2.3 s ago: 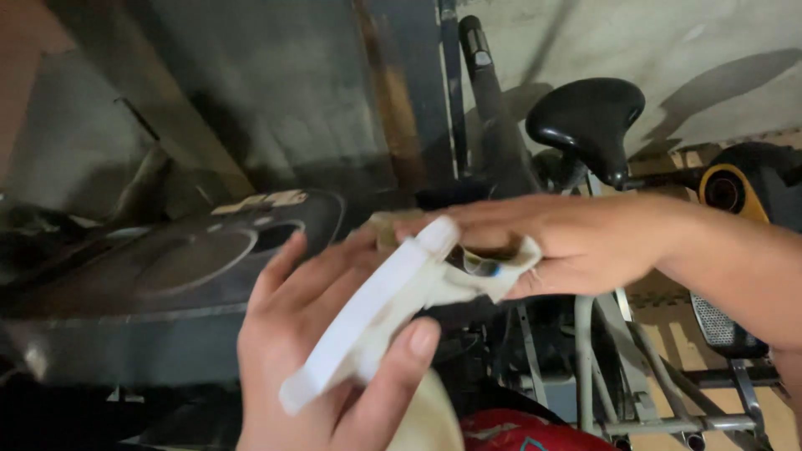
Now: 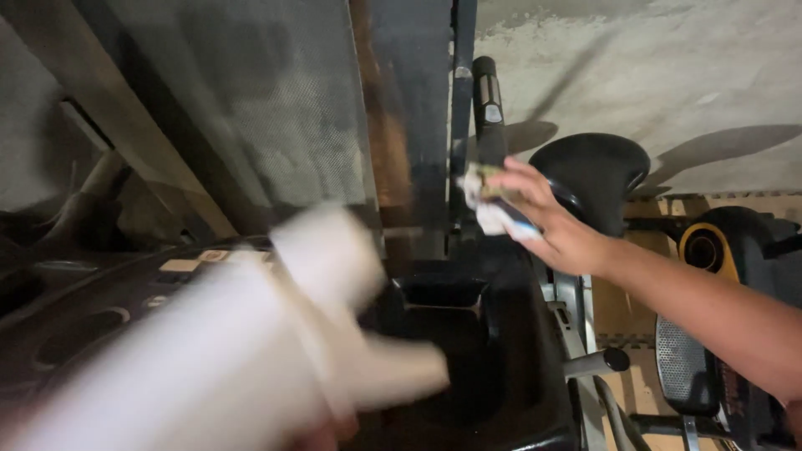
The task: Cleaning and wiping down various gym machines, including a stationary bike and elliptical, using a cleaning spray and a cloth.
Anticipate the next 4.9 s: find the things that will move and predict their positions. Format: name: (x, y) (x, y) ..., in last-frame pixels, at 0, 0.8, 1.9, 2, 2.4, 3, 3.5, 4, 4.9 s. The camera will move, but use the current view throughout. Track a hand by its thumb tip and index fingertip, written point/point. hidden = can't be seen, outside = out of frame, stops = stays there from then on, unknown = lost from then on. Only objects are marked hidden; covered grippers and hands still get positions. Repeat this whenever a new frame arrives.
white spray bottle: hidden (475, 209) (435, 186) (436, 189) (460, 208) (471, 241) (480, 214) (454, 178) (501, 163)
white and yellow-green cloth: (493, 204) (504, 131) (499, 184) (512, 155) (513, 201) (502, 112) (496, 59) (494, 127) hidden
right hand: (504, 236)/(483, 214) (470, 163)/(491, 124) (491, 192)/(483, 179) (493, 173)/(482, 156) (510, 246)/(494, 182) (476, 95)/(475, 80) (478, 76)/(473, 78) (483, 184)/(497, 132) (480, 75)/(486, 54)

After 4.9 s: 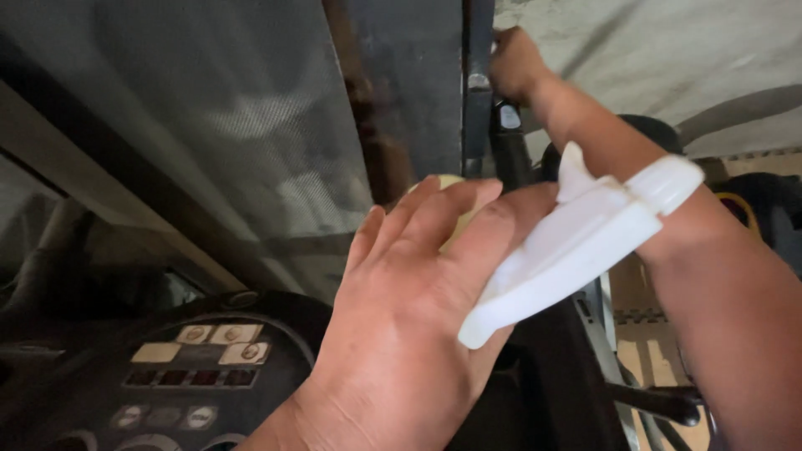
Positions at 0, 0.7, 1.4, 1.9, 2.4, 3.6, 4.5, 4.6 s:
white spray bottle: (539, 257) (539, 273) (390, 244) (346, 291) hidden outside outside outside
white and yellow-green cloth: hidden (497, 83) (520, 235) outside outside outside outside outside
left hand: (511, 310)/(542, 189) (546, 309)/(547, 237) (474, 224)/(440, 178) (330, 284)/(317, 226) unknown
right hand: (477, 62)/(483, 37) (498, 111)/(510, 78) (535, 263)/(519, 220) outside/(619, 450) outside outside outside outside

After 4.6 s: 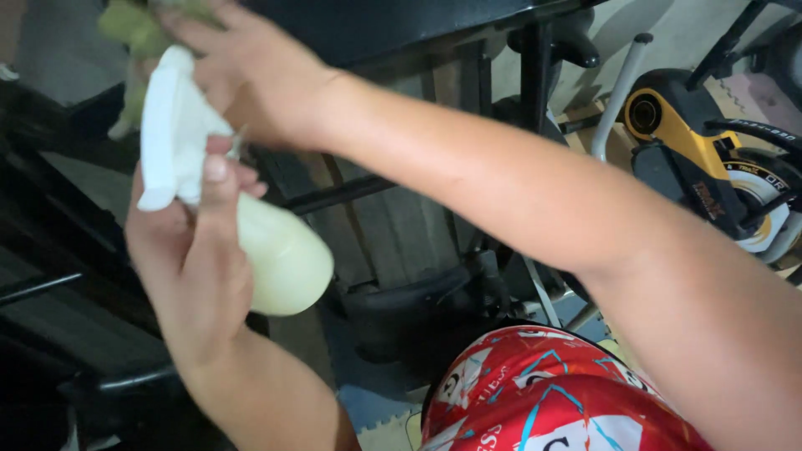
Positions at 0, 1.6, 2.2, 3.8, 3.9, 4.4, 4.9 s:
white spray bottle: (251, 228) (584, 21) (581, 11) outside outside outside outside
white and yellow-green cloth: (140, 44) (539, 41) (551, 69) (595, 8) (585, 14) (566, 17) hidden
left hand: (218, 160)/(206, 131) outside outside outside outside outside outside
right hand: (206, 121)/(162, 90) (490, 64)/(516, 26) (591, 45)/(557, 39) (573, 1)/outside (551, 15)/(525, 11) (472, 61)/(494, 15) (528, 17)/(497, 5)

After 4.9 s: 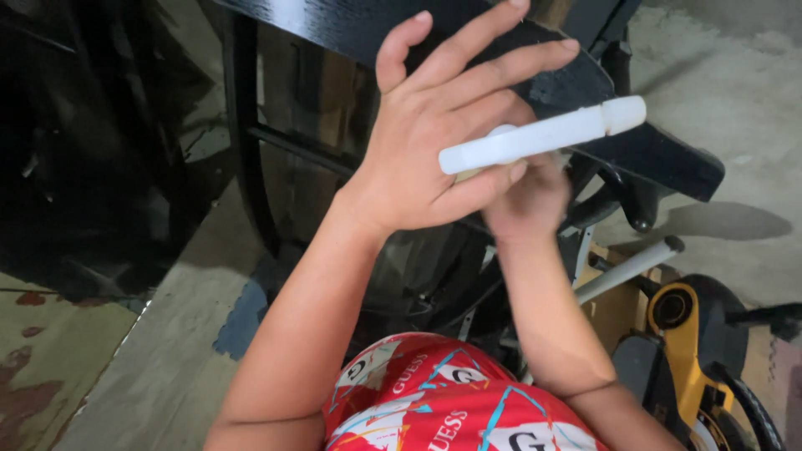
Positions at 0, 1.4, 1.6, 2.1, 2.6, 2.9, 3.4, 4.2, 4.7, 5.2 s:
white spray bottle: (508, 144) (461, 195) (381, 220) (245, 214) (203, 206) (187, 203) (179, 188) (175, 185) (177, 163) (178, 164)
white and yellow-green cloth: hidden hidden (473, 121) (469, 131) (419, 130) (424, 112) (383, 99) (421, 132) (296, 83) (297, 89)
left hand: (519, 162)/(512, 135) (466, 202)/(462, 178) (390, 224)/(388, 208) (259, 226)/(262, 207) (217, 218)/(225, 198) (202, 214)/(211, 197) (192, 204)/(200, 188) (188, 198)/(197, 183) (193, 174)/(199, 160) (190, 172)/(199, 159)
right hand: (539, 142)/(520, 110) (500, 101)/(480, 93) (516, 91)/(496, 69) (516, 121)/(494, 105) (482, 138)/(466, 87) (466, 127)/(450, 79) (427, 115)/(404, 65) (359, 123)/(389, 99) (329, 107)/(310, 89) (317, 104)/(307, 72)

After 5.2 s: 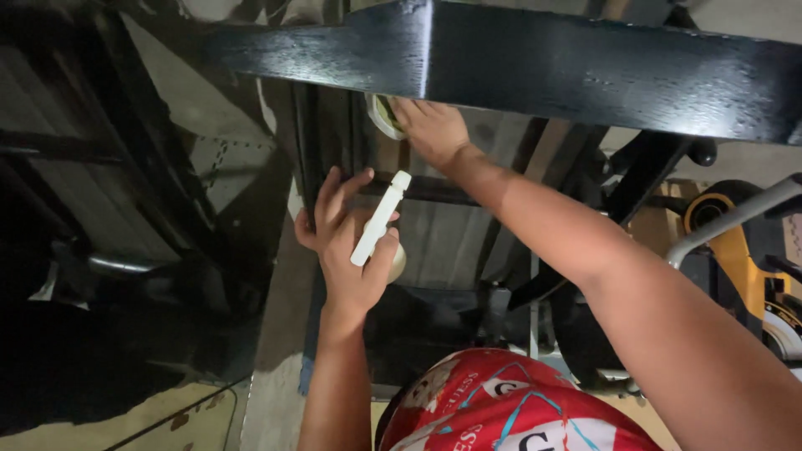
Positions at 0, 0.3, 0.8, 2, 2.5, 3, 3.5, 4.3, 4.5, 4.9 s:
white spray bottle: (377, 231) (361, 235) (350, 239) (352, 234) (350, 236) (349, 245) (337, 263) (299, 294) (306, 286) (353, 265)
white and yellow-green cloth: (386, 115) (354, 109) (345, 102) (307, 99) (284, 105) (307, 123) (327, 140) (298, 157) (319, 182) (380, 194)
left hand: (394, 235)/(393, 219) (376, 236)/(375, 222) (363, 241)/(364, 225) (366, 234)/(371, 222) (363, 235)/(367, 223) (360, 246)/(366, 232) (353, 262)/(355, 247) (310, 291)/(306, 270) (317, 283)/(312, 262) (367, 266)/(366, 249)
right hand: (409, 124)/(393, 95) (380, 112)/(356, 87) (373, 105)/(356, 84) (361, 108)/(320, 91) (334, 95)/(304, 94) (397, 98)/(394, 97) (341, 129)/(341, 121) (328, 190)/(293, 168) (344, 201)/(311, 175) (402, 220)/(386, 195)

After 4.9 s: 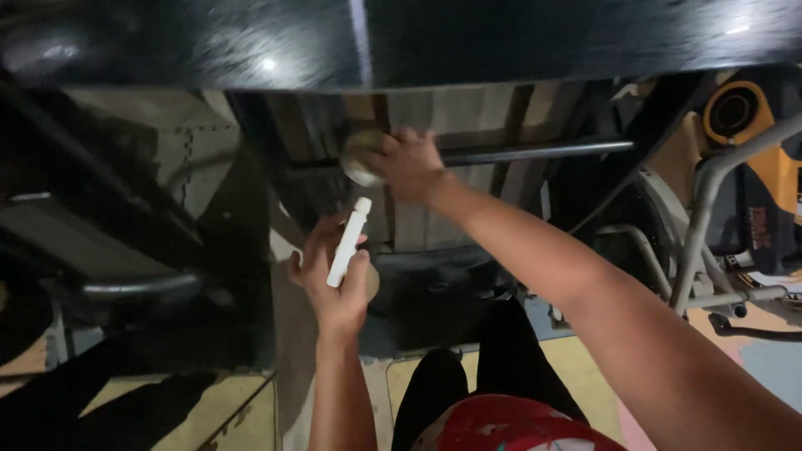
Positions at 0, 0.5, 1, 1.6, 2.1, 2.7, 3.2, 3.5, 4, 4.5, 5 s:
white spray bottle: (346, 254) (408, 224) (406, 232) (364, 256) (374, 248) (466, 220) (552, 204) (603, 211) (637, 223) (660, 214) (648, 223)
white and yellow-green cloth: (362, 158) (554, 145) (491, 140) (422, 152) (355, 163) (528, 152) (578, 144) (630, 167) (649, 124) (653, 128) (649, 143)
left hand: (362, 252)/(356, 233) (422, 228)/(419, 210) (419, 232)/(415, 222) (375, 253)/(371, 237) (389, 249)/(384, 234) (478, 225)/(476, 210) (570, 206)/(562, 189) (621, 211)/(603, 199) (654, 227)/(631, 214) (671, 221)/(653, 207) (663, 235)/(644, 219)
right hand: (393, 183)/(370, 158) (549, 186)/(538, 155) (500, 161)/(480, 121) (345, 175)/(335, 152) (385, 176)/(356, 166) (548, 169)/(537, 131) (612, 159)/(597, 130) (635, 194)/(634, 164) (650, 134)/(673, 93) (686, 105)/(669, 93) (631, 151)/(632, 141)

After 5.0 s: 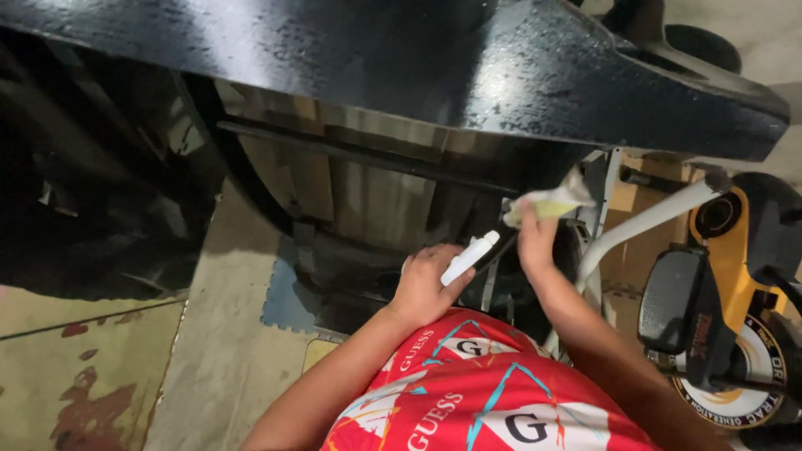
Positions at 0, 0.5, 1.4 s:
white spray bottle: (465, 261) (480, 280) (485, 259)
white and yellow-green cloth: (549, 203) (462, 231) (450, 244)
left hand: (470, 275)/(465, 257) (491, 301)/(487, 269) (474, 290)/(472, 256)
right hand: (529, 204)/(537, 196) (497, 247)/(490, 218) (467, 272)/(471, 246)

